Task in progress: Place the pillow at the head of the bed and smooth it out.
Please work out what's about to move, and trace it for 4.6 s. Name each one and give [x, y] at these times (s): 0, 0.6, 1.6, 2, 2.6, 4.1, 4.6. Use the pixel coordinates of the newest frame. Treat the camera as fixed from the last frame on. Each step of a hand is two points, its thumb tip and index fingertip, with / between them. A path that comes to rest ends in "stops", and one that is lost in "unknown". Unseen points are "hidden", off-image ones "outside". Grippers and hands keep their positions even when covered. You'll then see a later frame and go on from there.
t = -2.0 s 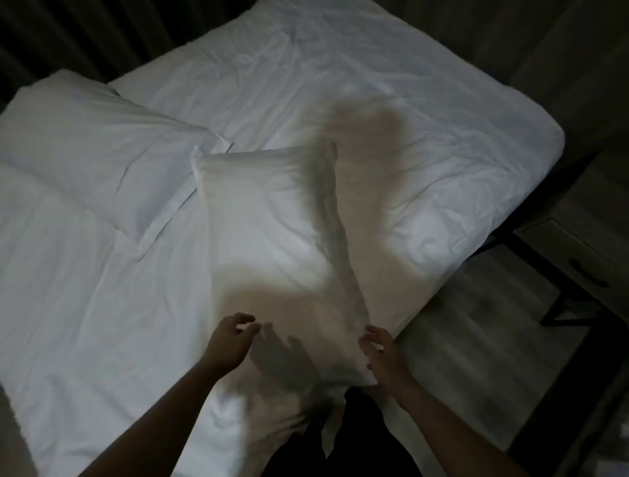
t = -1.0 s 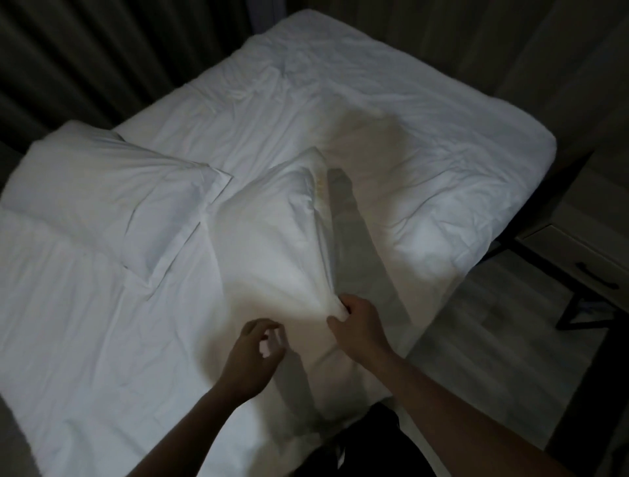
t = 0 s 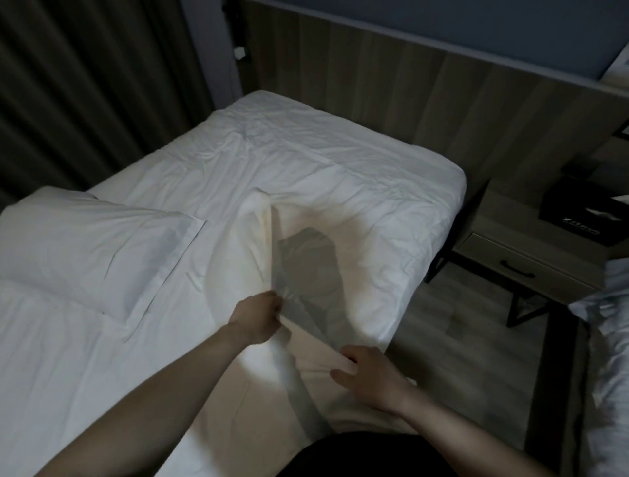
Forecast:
white pillow: [275, 344] [355, 304] [472, 147] [476, 107] [478, 81] [477, 89] [472, 95]
left hand: [275, 320]/[276, 316] [318, 254]/[319, 254] [424, 119]/[419, 132] [432, 84]/[428, 97] [436, 67]/[432, 79] [446, 88]/[435, 80] [446, 100]/[430, 109]
right hand: [332, 370]/[346, 376] [416, 303]/[451, 311] [537, 139]/[547, 144] [528, 104]/[527, 107] [518, 79]/[518, 83] [506, 111]/[512, 119] [510, 103]/[505, 110]

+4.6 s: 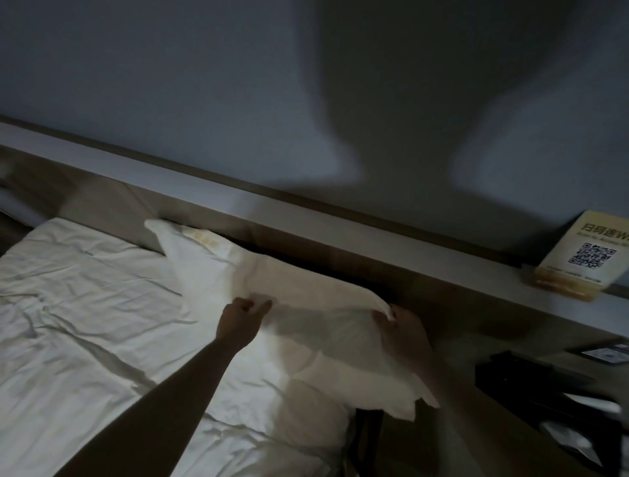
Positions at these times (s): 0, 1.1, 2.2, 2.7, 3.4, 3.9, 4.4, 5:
white pillow: [300, 325] [285, 327] [303, 321] [301, 325] [301, 326] [304, 313] [306, 324] [309, 323]
left hand: [272, 302]/[255, 309] [198, 239]/[186, 239] [235, 267]/[215, 240] [300, 275]/[298, 262] [299, 272]/[301, 271] [276, 252]/[276, 253] [294, 261]/[291, 262] [277, 263]/[277, 256]
right hand: [378, 310]/[376, 315] [280, 291]/[292, 278] [351, 316]/[359, 296] [386, 320]/[396, 314] [387, 336]/[399, 323] [426, 303]/[433, 308] [443, 312]/[445, 311] [343, 301]/[351, 276]

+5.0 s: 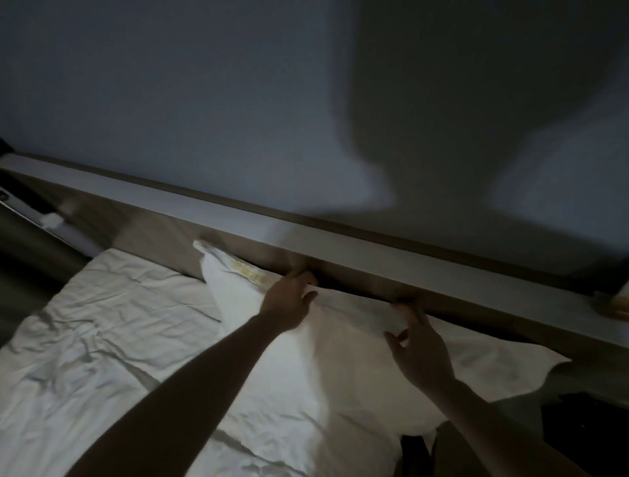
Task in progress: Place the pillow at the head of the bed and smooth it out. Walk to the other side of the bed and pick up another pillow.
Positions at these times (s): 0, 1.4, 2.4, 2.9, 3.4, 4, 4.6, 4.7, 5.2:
white pillow: [349, 354] [342, 357] [342, 346] [215, 425] stops
left hand: [315, 292]/[315, 284] [209, 242]/[216, 240] [279, 326]/[263, 301] outside/[284, 446] outside unknown
right hand: [386, 333]/[393, 305] [334, 296]/[338, 297] [401, 363]/[400, 325] [402, 456]/[398, 424] outside unknown

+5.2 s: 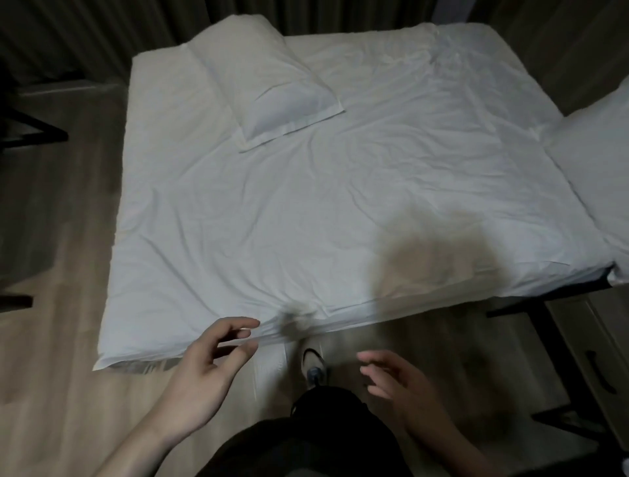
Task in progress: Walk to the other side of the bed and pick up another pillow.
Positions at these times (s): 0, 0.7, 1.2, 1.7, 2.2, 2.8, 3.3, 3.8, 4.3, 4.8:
left hand: [253, 345]/[261, 326] [31, 324]/[39, 307] outside outside outside outside outside outside outside outside
right hand: [367, 373]/[356, 364] [137, 328]/[135, 317] [57, 296]/[51, 284] outside outside outside outside outside outside outside

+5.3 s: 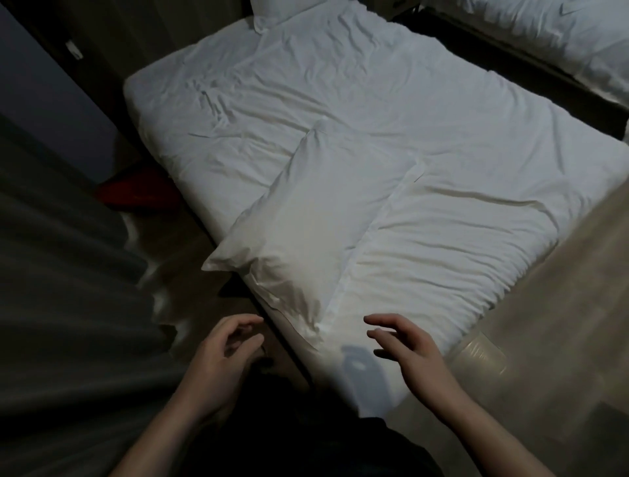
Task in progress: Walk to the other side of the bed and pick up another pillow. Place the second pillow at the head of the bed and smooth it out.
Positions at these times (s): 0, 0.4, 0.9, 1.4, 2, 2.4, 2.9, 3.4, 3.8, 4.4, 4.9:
white pillow: [319, 226] [319, 226] [319, 226] [322, 212] [287, 148] [266, 136] [250, 128] [184, 99] [144, 62] [127, 45] [120, 24]
left hand: [258, 335]/[262, 321] [212, 254]/[218, 251] [242, 226]/[243, 226] [247, 223]/[246, 226] [213, 195]/[212, 152] [163, 146]/[168, 133] [141, 119]/[128, 131] [116, 94]/[105, 102] [76, 41]/[83, 40] outside outside
right hand: [374, 330]/[364, 320] [299, 285]/[291, 275] [311, 266]/[316, 262] [314, 242]/[323, 257] [218, 158]/[221, 161] [227, 139]/[242, 138] [228, 100]/[245, 116] [151, 23]/[159, 35] outside outside outside

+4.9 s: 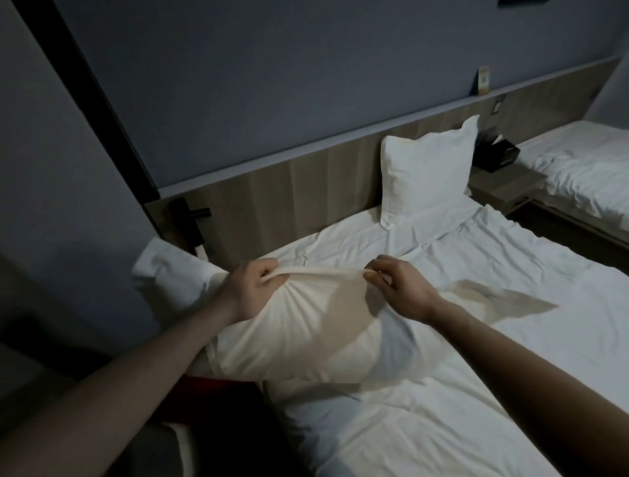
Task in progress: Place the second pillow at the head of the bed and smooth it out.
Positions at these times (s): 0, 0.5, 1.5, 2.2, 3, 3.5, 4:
white pillow: [329, 320] [304, 312] [319, 308] [316, 368] [315, 357] [307, 313] [298, 237]
left hand: [287, 275]/[266, 286] [284, 259]/[264, 268] [276, 317]/[253, 329] [258, 342]/[256, 346] [272, 322]/[258, 335] [264, 285]/[252, 284] [268, 222]/[256, 227]
right hand: [366, 270]/[368, 283] [399, 307]/[406, 286] [391, 293]/[390, 296] [358, 339]/[361, 330] [331, 321]/[352, 322] [353, 278]/[372, 282] [343, 209]/[350, 213]

